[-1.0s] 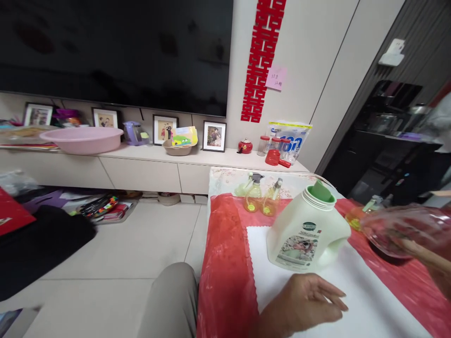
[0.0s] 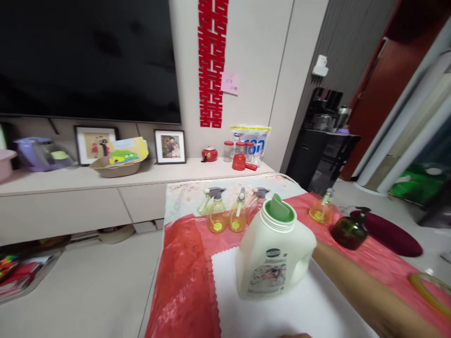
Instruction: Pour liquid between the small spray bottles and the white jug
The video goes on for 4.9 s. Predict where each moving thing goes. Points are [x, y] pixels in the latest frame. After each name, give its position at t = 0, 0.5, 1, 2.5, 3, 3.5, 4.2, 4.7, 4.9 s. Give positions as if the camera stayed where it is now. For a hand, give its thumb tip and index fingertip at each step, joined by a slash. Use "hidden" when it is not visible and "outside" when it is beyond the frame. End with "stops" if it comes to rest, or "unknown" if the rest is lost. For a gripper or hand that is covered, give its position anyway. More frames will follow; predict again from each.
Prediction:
dark green bottle: [348, 233] [348, 233] [350, 229] outside outside outside [327, 206] [317, 198] [317, 196]
dark green pump head with tube: [362, 214] [362, 214] [357, 212] outside outside [225, 295] [229, 283] stops

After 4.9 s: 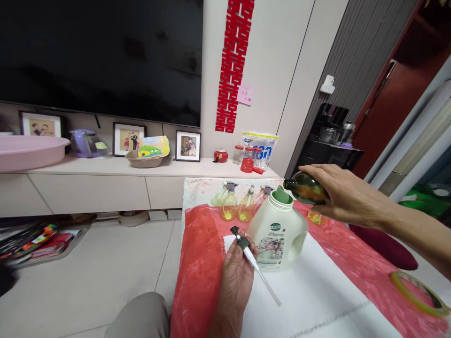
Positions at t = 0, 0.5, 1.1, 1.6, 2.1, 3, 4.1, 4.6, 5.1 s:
dark green bottle: [309, 188] [307, 187] [307, 185] [307, 184] [307, 182] [309, 182] [310, 180] stops
right hand: [314, 200]/[299, 170] [315, 197]/[297, 170] [317, 196]/[296, 170] [318, 194]/[295, 170] [314, 191]/[295, 168] [315, 189]/[296, 167] [319, 187]/[297, 166] [319, 185]/[298, 165] [322, 183]/[299, 164]

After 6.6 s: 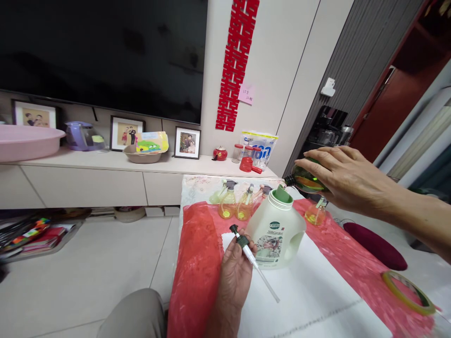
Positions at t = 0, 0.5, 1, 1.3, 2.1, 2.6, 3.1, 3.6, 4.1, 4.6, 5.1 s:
dark green bottle: [310, 177] [309, 176] [308, 174] [308, 174] [307, 171] [306, 169] [306, 168] [307, 168] [310, 187] [328, 294] [313, 302]
dark green pump head with tube: [242, 241] [242, 242] [243, 241] [243, 241] [243, 241] [243, 242] [243, 242] [243, 241] [243, 241] [240, 240] [260, 249]
left hand: [240, 243]/[239, 233] [240, 243]/[238, 235] [240, 243]/[239, 233] [241, 243]/[239, 233] [240, 243]/[240, 234] [241, 243]/[240, 234] [240, 244]/[240, 234] [240, 243]/[240, 234] [241, 243]/[238, 235] [237, 242]/[236, 234] [265, 257]/[258, 241]
right hand: [320, 178]/[298, 164] [319, 177]/[296, 165] [321, 176]/[295, 167] [322, 176]/[293, 168] [307, 177]/[291, 170] [310, 172]/[290, 171] [310, 170]/[290, 169] [312, 170]/[290, 170] [315, 196]/[301, 170] [323, 312]/[321, 256] [307, 319]/[310, 267]

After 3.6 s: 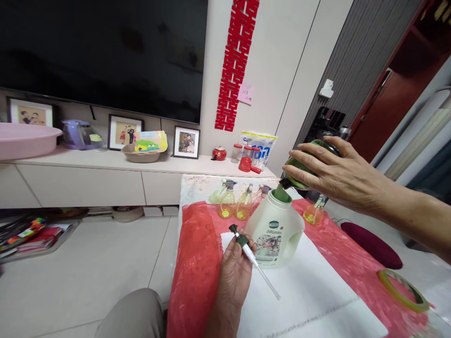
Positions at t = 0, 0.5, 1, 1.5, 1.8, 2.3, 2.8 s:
dark green bottle: [306, 168] [309, 186] [327, 292] [311, 300] [301, 291] [302, 304] [299, 302]
dark green pump head with tube: [242, 240] [242, 240] [239, 239] [260, 248] [272, 258] stops
left hand: [240, 243]/[239, 233] [241, 243]/[238, 234] [237, 241]/[236, 234] [265, 255]/[257, 241] [278, 271]/[271, 250] [275, 269]/[276, 251] [283, 274]/[283, 257]
right hand: [311, 170]/[289, 170] [314, 195]/[300, 170] [321, 310]/[319, 255] [306, 316]/[309, 266] [294, 309]/[299, 260] [309, 306]/[296, 262] [309, 268]/[286, 272]

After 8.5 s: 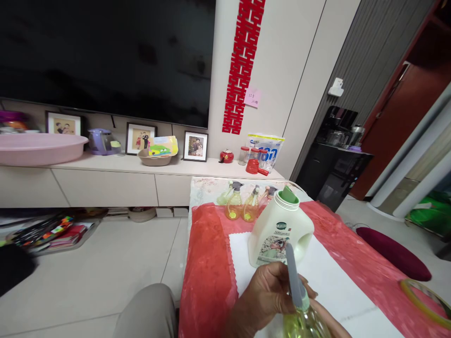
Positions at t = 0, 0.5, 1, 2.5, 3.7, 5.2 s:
clear yellow spray bottle: [304, 325] [337, 306] [359, 293] [324, 194] [318, 192] [319, 190]
grey trigger spray head with tube: [296, 280] [259, 252] [254, 248] [251, 241] stops
left hand: [300, 312]/[304, 284] [265, 276]/[265, 253] [251, 265]/[256, 248] [254, 255]/[254, 241] [251, 255]/[250, 243] [252, 256]/[250, 244]

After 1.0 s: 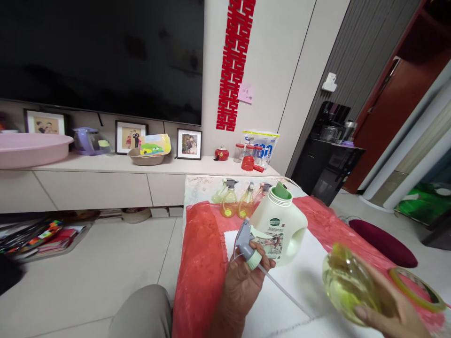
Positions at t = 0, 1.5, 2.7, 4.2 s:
clear yellow spray bottle: [350, 284] [317, 189] [310, 187] [311, 185]
left hand: [244, 263]/[249, 246] [247, 253]/[247, 239] stops
right hand: [352, 294]/[347, 254] [315, 201]/[307, 171] [312, 198]/[299, 167] [316, 193]/[298, 168]

